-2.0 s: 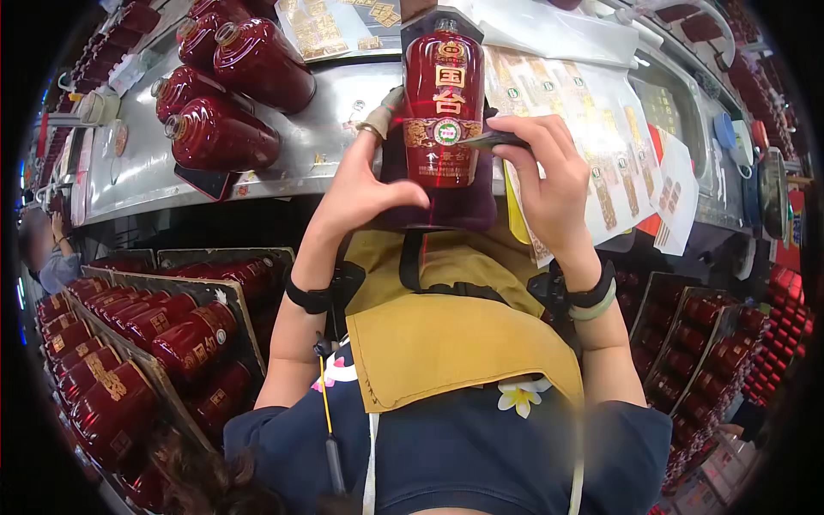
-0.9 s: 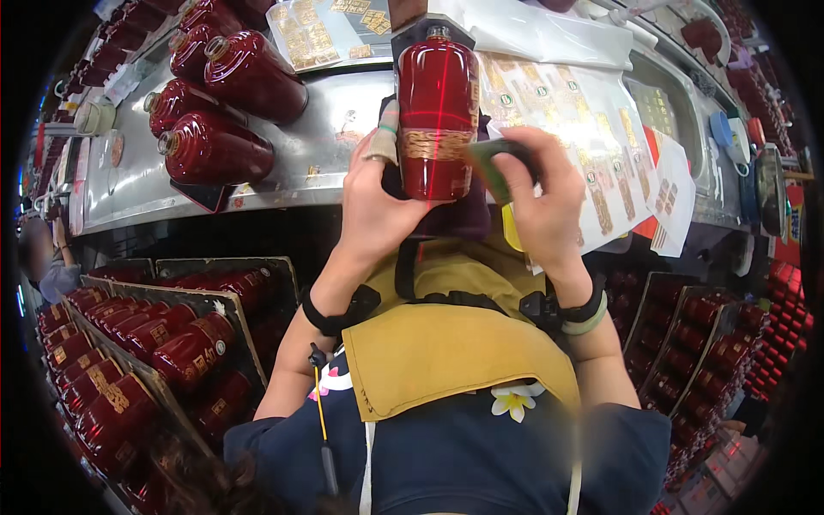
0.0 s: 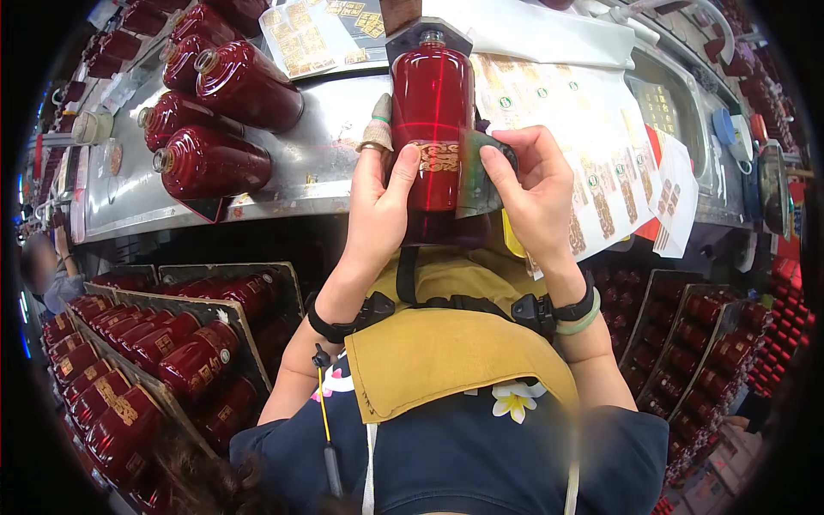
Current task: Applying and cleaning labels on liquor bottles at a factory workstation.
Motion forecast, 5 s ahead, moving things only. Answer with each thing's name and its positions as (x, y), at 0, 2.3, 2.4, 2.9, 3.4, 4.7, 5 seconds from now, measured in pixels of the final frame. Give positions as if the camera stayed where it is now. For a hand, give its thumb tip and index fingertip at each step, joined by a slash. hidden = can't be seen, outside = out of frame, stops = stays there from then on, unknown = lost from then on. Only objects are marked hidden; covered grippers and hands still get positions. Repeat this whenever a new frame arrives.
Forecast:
red liquor bottle: (433, 125) (412, 101) (430, 120) stops
dark green scraper card: (482, 174) hidden (472, 94) (405, 179) (416, 173) (538, 115) (421, 212)
left hand: (414, 144)/(393, 104) (418, 191)/(376, 133) (431, 192)/(381, 126) (432, 199)/(384, 127) (434, 199)/(390, 123) (448, 209)/(463, 147) (425, 200)/(396, 133)
right hand: (486, 152)/(495, 139) (414, 174)/(410, 163) (491, 103)/(484, 89) (431, 179)/(418, 170) (445, 193)/(434, 188) (531, 123)/(544, 107) (452, 179)/(444, 170)

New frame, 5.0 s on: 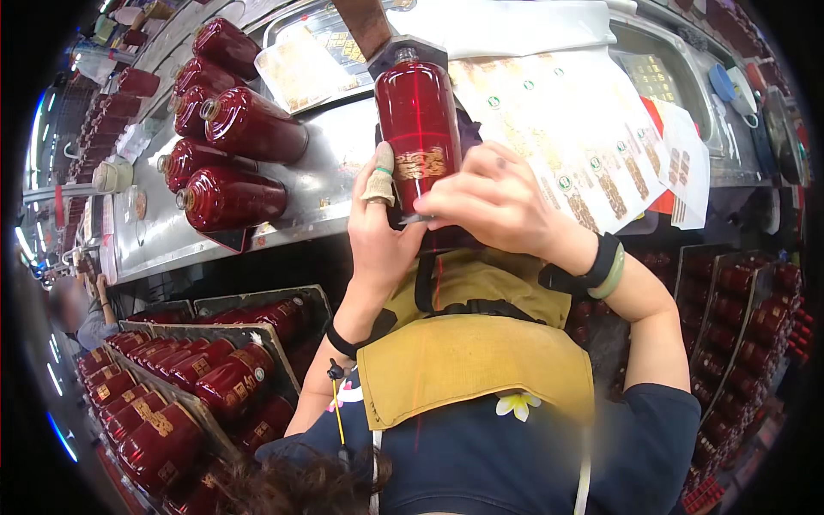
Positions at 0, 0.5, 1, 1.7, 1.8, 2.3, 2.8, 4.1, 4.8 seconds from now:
dark green scraper card: (420, 218) (433, 139) (436, 147) (452, 156) (437, 186) (437, 177) (441, 168) (444, 92) (470, 149)
left hand: (430, 208)/(389, 149) (442, 206)/(412, 149) (433, 203)/(380, 139) (440, 200)/(382, 141) (440, 200)/(383, 140) (439, 201)/(379, 140) (440, 203)/(382, 144) (433, 207)/(384, 154) (421, 206)/(387, 145)
right hand: (446, 183)/(434, 175) (462, 155)/(454, 147) (453, 155)/(445, 147) (464, 172)/(457, 162) (464, 201)/(451, 193) (470, 207)/(445, 194) (456, 176)/(449, 162) (444, 121)/(440, 114) (473, 162)/(469, 149)

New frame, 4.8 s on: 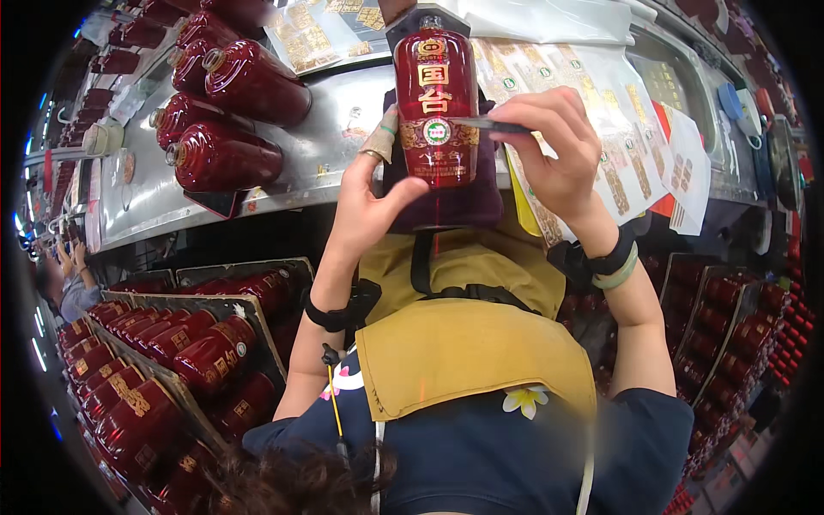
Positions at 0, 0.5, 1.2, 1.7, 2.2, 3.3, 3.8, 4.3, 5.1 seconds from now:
dark green scraper card: (489, 125) (519, 139) (465, 167) (529, 135) (468, 197) (448, 95) (484, 63) (517, 36) (554, 144)
left hand: (427, 179)/(397, 114) (420, 154)/(402, 109) (416, 148)/(402, 102) (466, 157)/(404, 92) (414, 156)/(396, 102) (444, 180)/(398, 101) (451, 174)/(403, 109) (454, 190)/(395, 104) (370, 26)/(371, 22)
right hand: (490, 138)/(490, 124) (512, 150)/(520, 132) (491, 185)/(478, 176) (527, 143)/(531, 127) (487, 199)/(479, 186) (458, 112)/(458, 96) (457, 151)/(451, 143) (516, 48)/(522, 35) (507, 145)/(528, 121)

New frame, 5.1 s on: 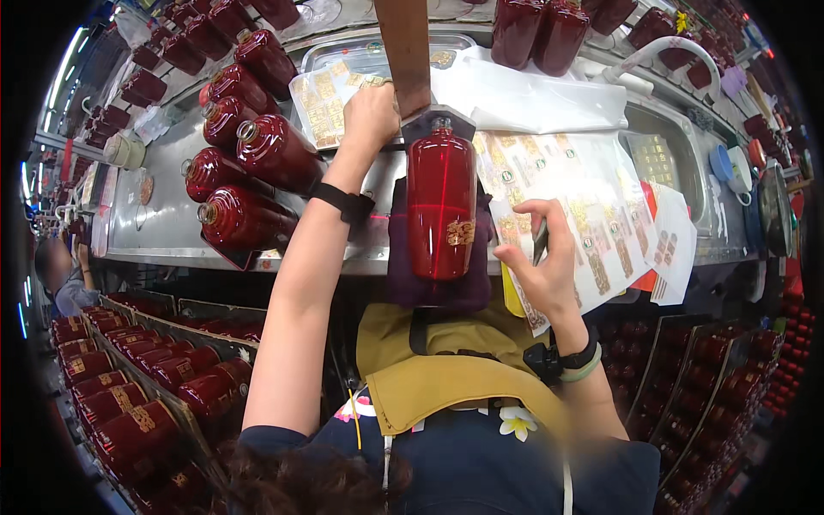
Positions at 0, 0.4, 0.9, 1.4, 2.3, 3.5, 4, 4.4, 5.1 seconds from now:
dark green scraper card: (539, 239) (514, 258) (483, 279) (514, 191) (499, 190) (501, 190) (500, 189) (472, 242) (467, 241)
left hand: (387, 104)/(388, 100) (369, 111)/(366, 87) (423, 188)/(433, 158) (424, 174)/(405, 144) (430, 172)/(421, 149) (429, 173)/(423, 152) (429, 172)/(421, 150) (436, 188)/(417, 153) (438, 188)/(419, 153)
right hand: (498, 240)/(518, 217) (453, 274)/(473, 251) (458, 276)/(451, 243) (477, 189)/(487, 162) (453, 181)/(473, 150) (452, 189)/(475, 149) (453, 188)/(475, 148) (475, 221)/(477, 203) (463, 226)/(470, 210)

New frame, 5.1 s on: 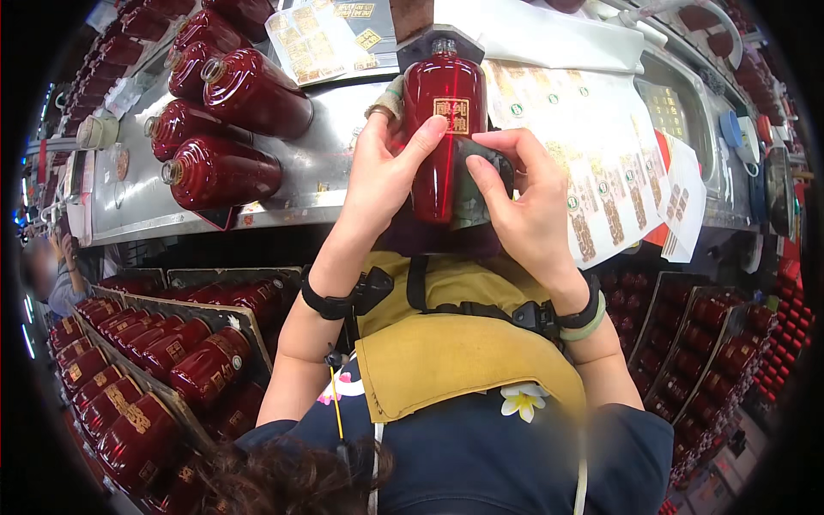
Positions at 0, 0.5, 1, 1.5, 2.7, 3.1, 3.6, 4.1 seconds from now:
dark green scraper card: (478, 180) (512, 143) (505, 122) (489, 168) (561, 125) (523, 90) (464, 116) (528, 108)
left hand: (443, 118)/(418, 82) (424, 103)/(422, 80) (440, 107)/(418, 79) (435, 112)/(414, 80) (380, 93)/(386, 81) (458, 129)/(411, 81) (432, 109)/(400, 72) (429, 90)/(415, 60)
right hand: (472, 162)/(480, 144) (506, 121)/(501, 105) (466, 114)/(475, 113) (489, 146)/(491, 120) (561, 113)/(559, 92) (531, 82)/(520, 55) (502, 125)/(488, 116) (520, 92)/(525, 68)

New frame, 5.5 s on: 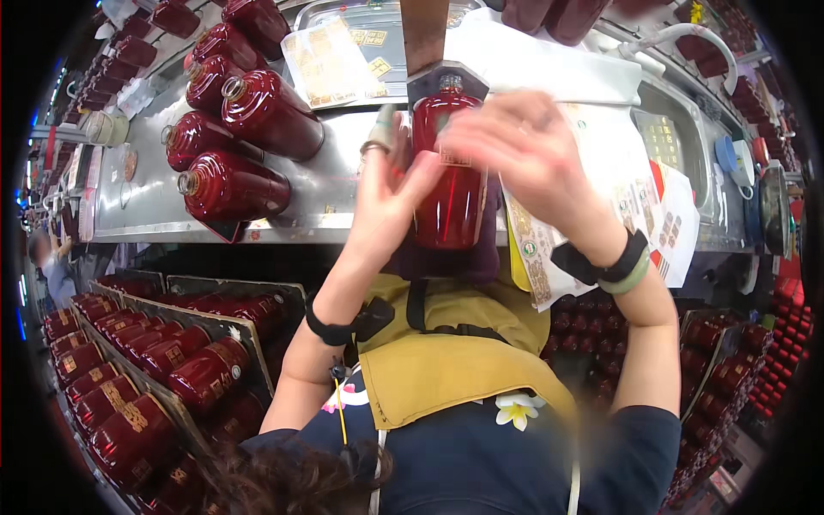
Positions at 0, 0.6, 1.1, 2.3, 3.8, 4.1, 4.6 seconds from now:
red liquor bottle: (449, 167) (452, 165) (449, 167) (448, 167) (476, 187) (513, 256) (577, 321)
dark green scraper card: hidden (472, 124) (454, 220) (543, 108) (542, 185) (572, 135) (590, 243)
left hand: (422, 152)/(389, 106) (347, 133)/(378, 110) (436, 118)/(421, 93) (457, 263)/(417, 182) (385, 104)/(403, 105) (423, 162)/(435, 143) (520, 279)/(509, 154)
right hand: (479, 153)/(459, 139) (488, 143)/(478, 132) (496, 206)/(471, 200) (541, 116)/(547, 101) (519, 176)/(534, 172) (558, 129)/(566, 135) (583, 268)/(577, 243)

